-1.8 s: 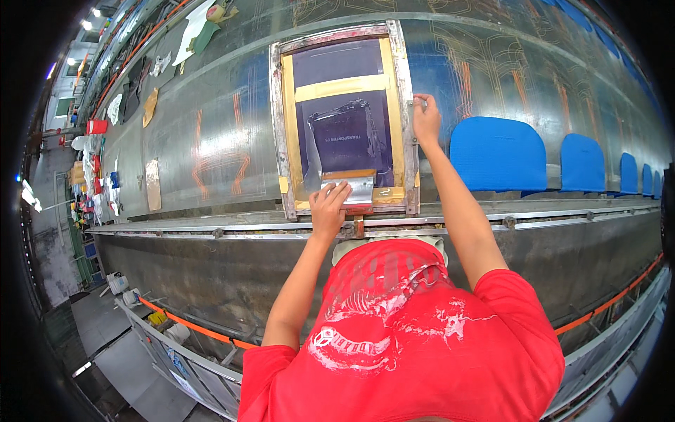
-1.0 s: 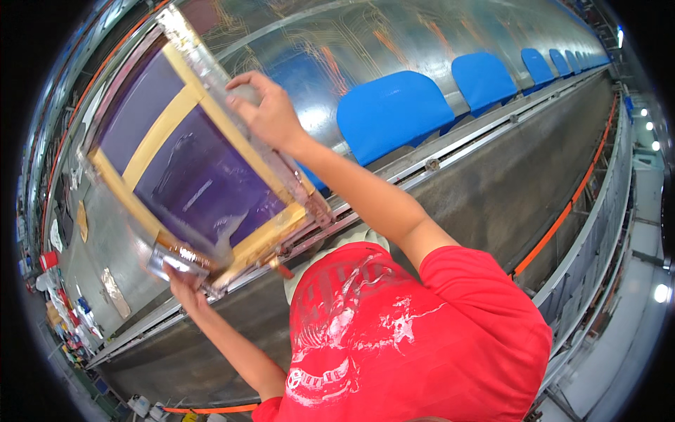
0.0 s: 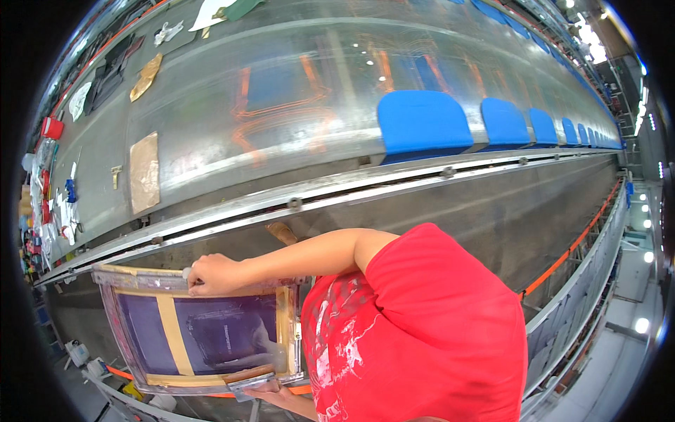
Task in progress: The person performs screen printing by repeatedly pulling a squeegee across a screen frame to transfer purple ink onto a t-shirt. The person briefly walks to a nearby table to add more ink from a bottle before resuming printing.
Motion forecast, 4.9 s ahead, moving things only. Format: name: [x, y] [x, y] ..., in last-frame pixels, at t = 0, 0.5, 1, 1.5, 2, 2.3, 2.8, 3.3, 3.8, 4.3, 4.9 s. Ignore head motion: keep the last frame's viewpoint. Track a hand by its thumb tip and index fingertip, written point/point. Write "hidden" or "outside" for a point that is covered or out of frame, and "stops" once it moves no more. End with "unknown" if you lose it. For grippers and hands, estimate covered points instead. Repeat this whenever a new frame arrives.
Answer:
screen printing frame with purple mesh: [200, 331] [156, 342] [125, 358] [103, 358] [96, 361] [84, 361] [69, 348] [68, 357] [63, 349] [61, 350] hidden
metal-handled squeegee: [253, 382] [206, 378] [169, 392] [135, 387] [124, 380] [107, 379] [86, 368] [81, 369] [75, 366] [73, 364] [68, 364]
left hand: [243, 392]/[241, 382] [184, 378]/[190, 370] [166, 399]/[169, 388] [134, 392]/[138, 388] [122, 386]/[127, 381] [105, 384]/[112, 381] [84, 372]/[90, 370] [81, 374]/[85, 372] [74, 369]/[79, 368] [72, 367]/[75, 365] unknown
right hand: [195, 294]/[195, 289] [140, 310]/[140, 308] [106, 334]/[106, 333] [89, 327]/[91, 326] [80, 340]/[80, 338] [70, 339]/[71, 338] [59, 328]/[60, 327] [57, 339]/[58, 339] [56, 333]/[58, 332] unknown

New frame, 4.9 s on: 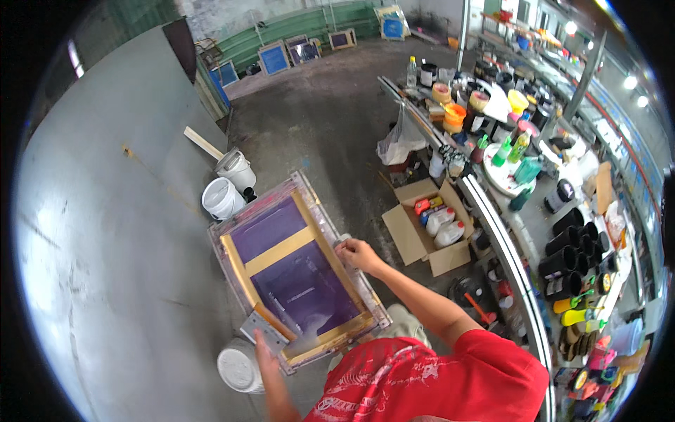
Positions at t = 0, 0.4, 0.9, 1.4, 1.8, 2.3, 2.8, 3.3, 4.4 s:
screen printing frame with purple mesh: [293, 272] [291, 188] [283, 137] [304, 96] [330, 71] [357, 57] [394, 56] [421, 58] [449, 72]
metal-handled squeegee: [268, 328] [258, 244] [254, 181] [264, 121] [296, 91] [328, 67] [375, 58] [407, 57] [447, 73]
left hand: [254, 330]/[262, 325] [248, 239]/[254, 243] [252, 182]/[246, 181] [263, 115]/[264, 121] unknown
right hand: [340, 249]/[340, 250] [331, 178]/[332, 179] [302, 124]/[302, 125] [320, 89]/[321, 91] [348, 73]/[349, 76] [372, 58]/[372, 60] [402, 63]/[403, 65] [425, 66]/[426, 68] [437, 75]/[439, 80]

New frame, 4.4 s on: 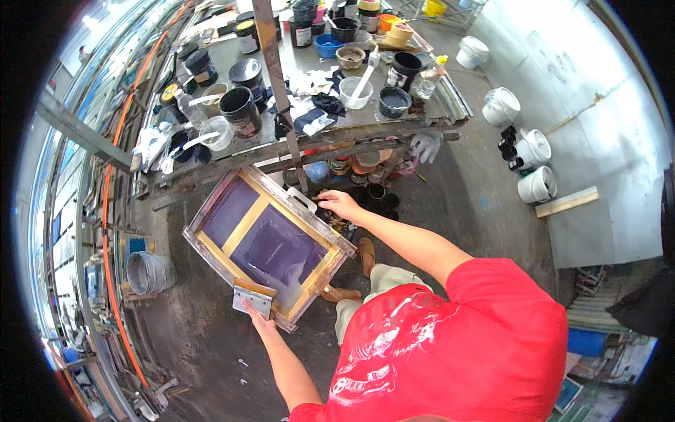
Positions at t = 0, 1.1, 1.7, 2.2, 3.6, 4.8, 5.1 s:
metal-handled squeegee: [253, 299] [275, 307] [256, 287] [262, 297] [299, 253] [266, 301] [263, 297]
clear plastic bottle with yellow cap: [429, 79] [425, 82] [431, 156] [420, 219] [363, 234] [310, 253] [312, 250]
left hand: [239, 303]/[245, 297] [269, 316]/[266, 311] [264, 297]/[257, 299] [272, 301]/[267, 306] [304, 260]/[305, 263] [271, 303]/[273, 306] [270, 300]/[268, 304]
right hand: [317, 205]/[316, 198] [419, 82]/[427, 72] [422, 162]/[424, 153] [412, 232]/[417, 216] [374, 242]/[355, 220] [302, 257]/[302, 254] [305, 253]/[305, 252]

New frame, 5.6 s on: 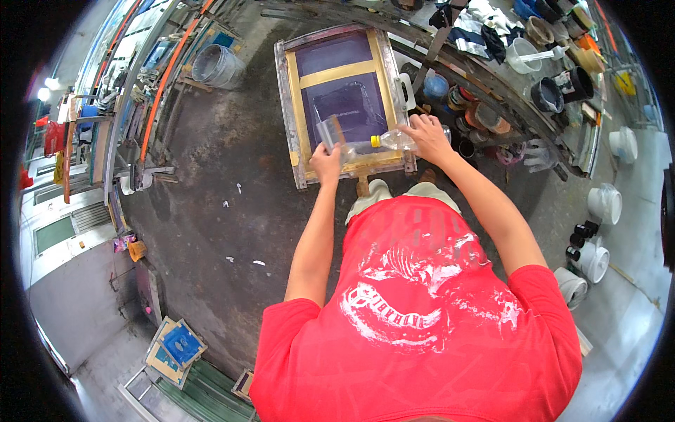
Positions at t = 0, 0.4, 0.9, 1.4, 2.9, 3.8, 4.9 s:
metal-handled squeegee: [332, 136] [369, 134] [342, 131] [355, 146] [316, 136] [303, 139] [311, 138]
clear plastic bottle with yellow cap: [399, 140] [434, 133] [451, 155] [467, 172] [467, 156] [397, 138] [451, 157]
left hand: [336, 145]/[330, 147] [365, 142]/[360, 147] [344, 143]/[336, 141] [351, 162]/[352, 146] [323, 146]/[317, 148] [306, 148]/[301, 150] [317, 145]/[312, 145]
right hand: [414, 146]/[399, 126] [433, 145]/[437, 116] [444, 166]/[455, 138] [458, 181]/[473, 156] [458, 167]/[470, 138] [393, 135]/[393, 134] [448, 169]/[457, 141]

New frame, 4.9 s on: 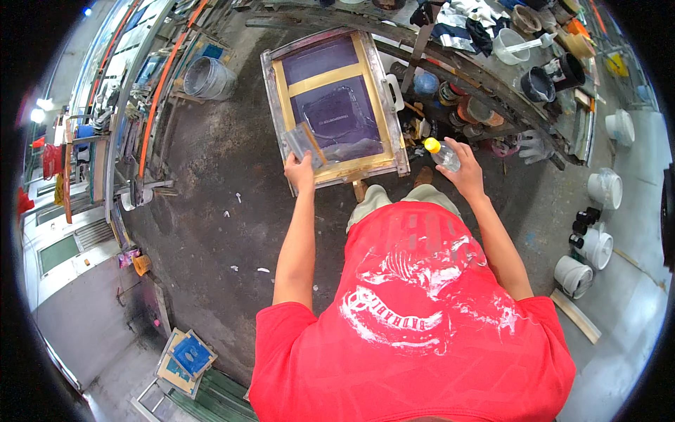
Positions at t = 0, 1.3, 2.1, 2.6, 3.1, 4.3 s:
metal-handled squeegee: [304, 146] [337, 164] [302, 154] [363, 138] [314, 148] [348, 132]
clear plastic bottle with yellow cap: [443, 155] [453, 152] [467, 154] [468, 148] [411, 142] [406, 139]
left hand: [310, 152]/[305, 153] [321, 169]/[328, 158] [303, 166]/[296, 164] [361, 146]/[359, 146] [319, 155]/[315, 156] [349, 140]/[345, 141]
right hand: [441, 167]/[448, 138] [446, 163]/[457, 134] [457, 164]/[472, 140] [457, 158]/[471, 132] [422, 155]/[412, 125] [422, 147]/[410, 124]

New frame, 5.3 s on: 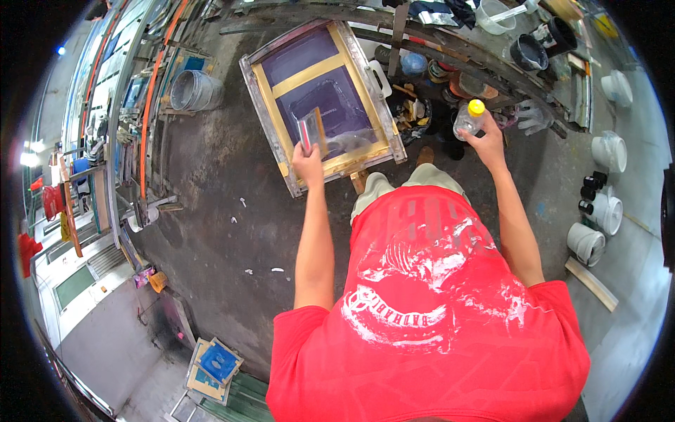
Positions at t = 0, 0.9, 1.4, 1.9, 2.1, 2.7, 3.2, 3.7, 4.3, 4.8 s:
screen printing frame with purple mesh: [320, 103] [320, 103] [320, 103] [320, 103] [320, 103] [319, 107] [204, 167] [148, 145] [138, 30] outside
metal-handled squeegee: [310, 134] [308, 148] [348, 125] [294, 151] [322, 141] [295, 160] [205, 228] [153, 215] [123, 89] [136, 19]
clear plastic bottle with yellow cap: [469, 120] [577, 90] [577, 85] [576, 77] [576, 77] [576, 77] [576, 77] hidden hidden hidden
left hand: [314, 146]/[307, 143] [305, 165]/[300, 157] [352, 135]/[349, 133] [306, 162]/[302, 163] [323, 150]/[320, 154] [285, 160]/[292, 163] [195, 238]/[204, 231] [141, 224]/[152, 215] [112, 92]/[122, 87] [129, 19]/[137, 17]
right hand: [461, 130]/[474, 106] [571, 81]/[584, 88] [568, 77]/[585, 87] [545, 103]/[554, 101] [434, 107]/[439, 87] [386, 74]/[392, 70] [244, 111]/[248, 109] [171, 81]/[175, 80] outside outside

